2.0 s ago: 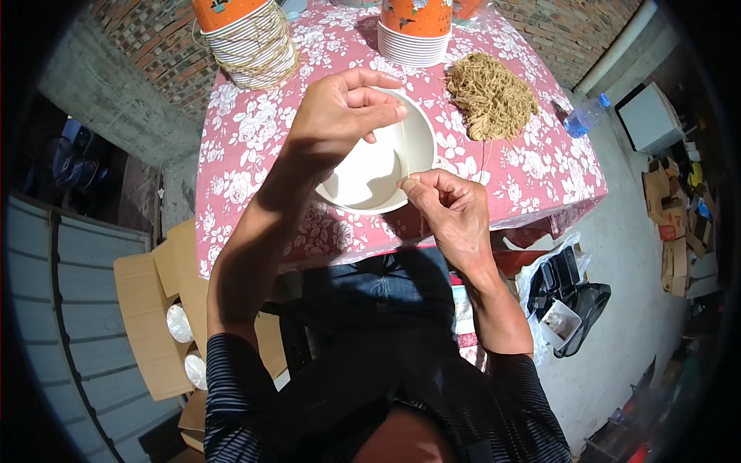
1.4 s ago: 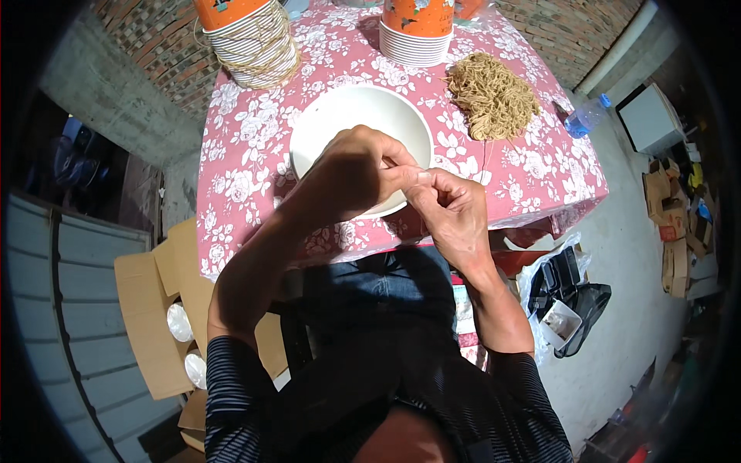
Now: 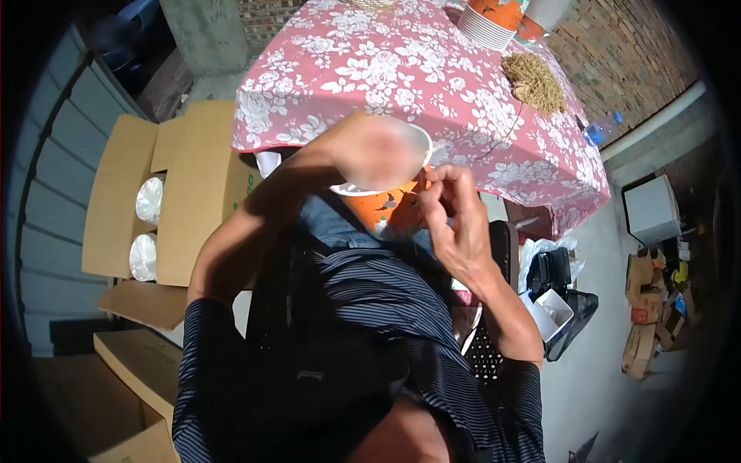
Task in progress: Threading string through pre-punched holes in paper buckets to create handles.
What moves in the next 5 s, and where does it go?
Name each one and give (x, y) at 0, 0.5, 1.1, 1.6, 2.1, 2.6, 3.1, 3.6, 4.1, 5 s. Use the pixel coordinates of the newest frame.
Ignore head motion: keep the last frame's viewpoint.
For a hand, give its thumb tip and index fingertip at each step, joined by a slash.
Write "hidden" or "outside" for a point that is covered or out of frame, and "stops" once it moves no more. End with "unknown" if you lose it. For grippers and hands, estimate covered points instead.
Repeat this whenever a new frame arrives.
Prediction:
orange printed paper bucket: (383, 191) (412, 223) (407, 234) (410, 233) (417, 237) (425, 223) (426, 230) (423, 222) (410, 221) (409, 212)
piece of twine: (426, 171) (451, 198) (463, 199) (462, 214) (460, 229) (469, 233) (464, 231) (467, 221) (464, 232) (459, 226)
left hand: (411, 166)/(412, 171) (435, 197)/(434, 200) (442, 219)/(437, 223) (448, 216)/(446, 222) (456, 217)/(467, 205) (462, 234)/(472, 222) (463, 219)/(466, 216) (460, 203)/(465, 200) (461, 219)/(464, 220) (456, 223)/(457, 221)
right hand: (426, 192)/(429, 180) (478, 202)/(466, 199) (503, 176)/(490, 185) (468, 221)/(473, 214) (465, 235)/(468, 239) (476, 228)/(471, 240) (469, 230)/(465, 223) (475, 230)/(467, 226) (464, 228)/(464, 216) (462, 230)/(467, 227)

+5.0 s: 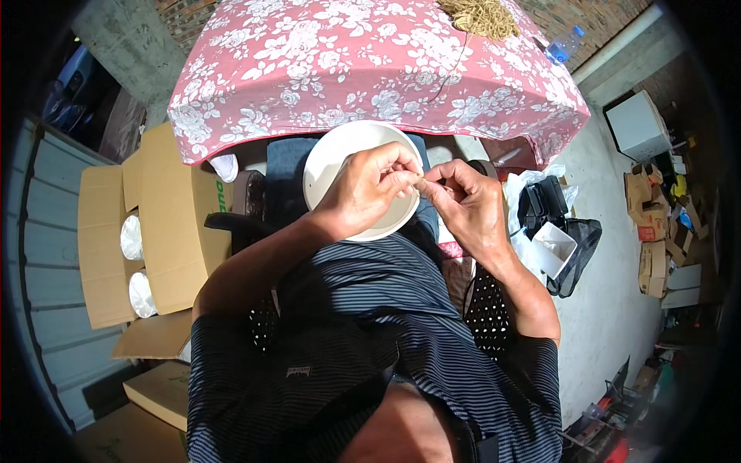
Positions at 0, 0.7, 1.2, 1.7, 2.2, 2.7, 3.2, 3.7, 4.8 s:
left hand: (414, 180)/(416, 177) (413, 182)/(411, 179) (411, 173)/(405, 166) (410, 172)/(409, 173) (410, 178)/(411, 168) (407, 184)/(411, 177) (409, 185)/(411, 184) (406, 175)/(415, 181) (401, 170)/(402, 169)
right hand: (423, 185)/(429, 181) (421, 193)/(424, 194) (419, 192)/(421, 187) (420, 189)/(420, 188) (424, 185)/(424, 186) (420, 188)/(416, 190) (422, 186)/(420, 185) (421, 187)/(429, 173) (448, 175)/(447, 187)

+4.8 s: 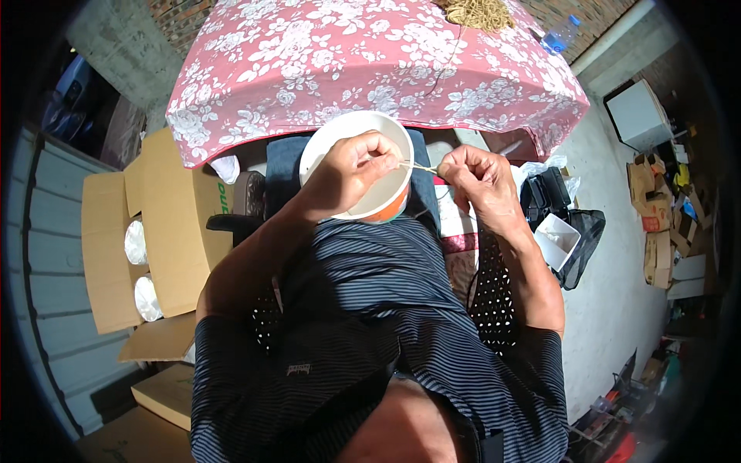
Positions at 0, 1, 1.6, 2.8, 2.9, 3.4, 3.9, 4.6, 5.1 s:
orange printed paper bucket: (360, 170) (432, 173) (377, 166) (338, 183) (336, 182) (339, 183) (327, 176) (337, 175) (336, 176)
piece of twine: (419, 167) (478, 205) (474, 169) (391, 171) (394, 168) (400, 182) (375, 181) (394, 158) (452, 87)
left hand: (398, 164)/(399, 163) (439, 205)/(438, 199) (355, 164)/(349, 160) (353, 187)/(358, 186) (351, 185)/(356, 185) (349, 184)/(353, 182) (359, 182)/(363, 177) (355, 189)/(363, 180) (348, 177)/(348, 150)
right hand: (446, 168)/(445, 180) (515, 206)/(512, 211) (537, 174)/(525, 174) (421, 169)/(423, 164) (432, 163)/(436, 160) (443, 100)/(435, 103) (378, 162)/(369, 198) (429, 108)/(412, 111) (458, 99)/(445, 105)

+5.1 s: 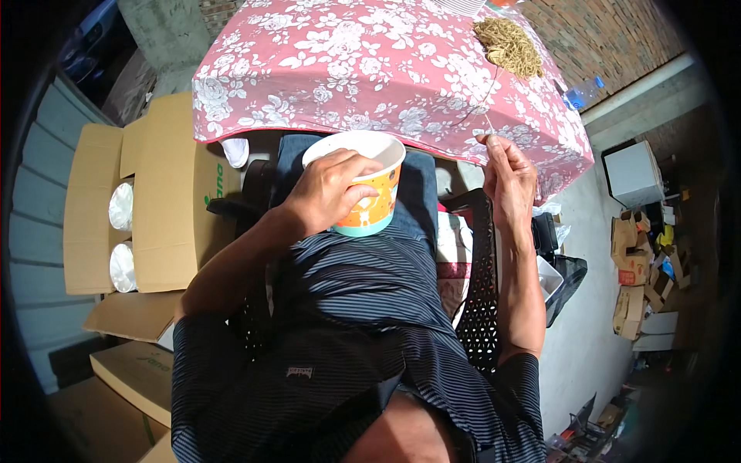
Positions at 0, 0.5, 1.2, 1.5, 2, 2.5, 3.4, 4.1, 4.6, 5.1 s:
piece of twine: (487, 127) (393, 191) (383, 191) (385, 191) (386, 193) (391, 205) (380, 195) (398, 190) stops
left hand: (371, 189)/(378, 163) (359, 187)/(361, 173) (357, 194)/(371, 174) (359, 198)/(373, 177) (369, 202)/(380, 183) (376, 195)/(379, 195) (366, 186)/(367, 190) (393, 189)/(389, 187) (394, 192)/(396, 179) (391, 196)/(395, 179)
right hand: (491, 140)/(476, 142) (402, 202)/(398, 198) (392, 200)/(389, 199) (391, 200)/(391, 202) (392, 200)/(393, 204) (393, 205)/(397, 209) (388, 207)/(386, 204) (389, 198)/(387, 208) stops

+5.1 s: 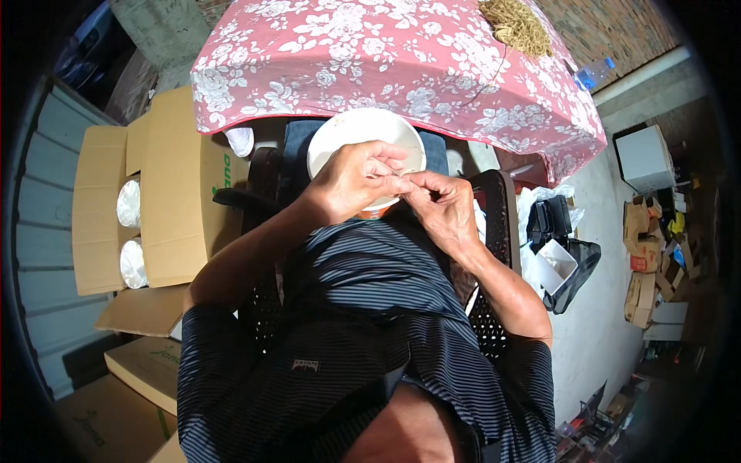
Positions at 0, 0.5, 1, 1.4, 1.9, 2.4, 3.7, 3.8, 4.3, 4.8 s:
orange printed paper bucket: (367, 161) (367, 161) (397, 168) (398, 170) (398, 166) (406, 170) (420, 170) stops
piece of twine: (403, 175) (408, 174) (447, 210) (447, 197) (437, 208) (439, 213) (450, 213) (444, 212) (435, 222) (434, 220)
left hand: (400, 180)/(404, 162) (401, 176)/(400, 176) (430, 212)/(424, 218) (428, 223)/(424, 234) (434, 198)/(432, 208) (437, 206)/(435, 210) (443, 219)/(442, 206) (440, 217)/(440, 207) (436, 215)/(436, 201) (429, 217)/(429, 200)
right hand: (402, 184)/(396, 187) (407, 189)/(403, 188) (468, 213)/(469, 200) (459, 189)/(463, 183) (434, 227)/(445, 201) (440, 220)/(444, 212) (458, 213)/(451, 213) (455, 214)/(447, 210) (444, 229)/(439, 222) (437, 226)/(439, 229)

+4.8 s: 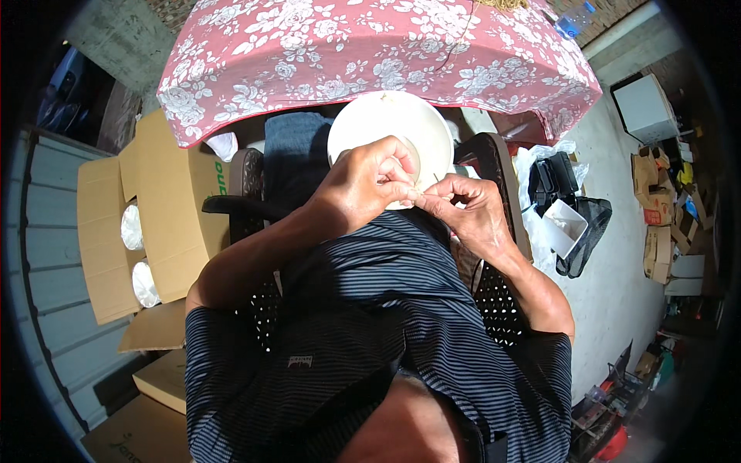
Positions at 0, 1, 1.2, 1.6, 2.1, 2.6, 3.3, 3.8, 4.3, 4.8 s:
orange printed paper bucket: (390, 147) (388, 144) (383, 145) (381, 150) (386, 150) (388, 156) (414, 145) (320, 56) hidden hidden
piece of twine: (417, 194) (423, 186) (422, 190) (416, 192) (431, 188) (438, 201) (479, 169) (349, 18) hidden hidden
left hand: (411, 193)/(408, 174) (415, 187)/(418, 170) (416, 186)/(419, 164) (416, 184)/(416, 165) (400, 214)/(412, 191) (424, 225)/(424, 209) (391, 173)/(394, 164) (277, 3)/outside outside outside
right hand: (421, 200)/(425, 203) (429, 192)/(428, 192) (428, 193)/(428, 189) (430, 195)/(435, 194) (442, 185)/(441, 195) (450, 192)/(447, 187) (489, 176)/(510, 170) (368, 114)/(400, 67) unknown

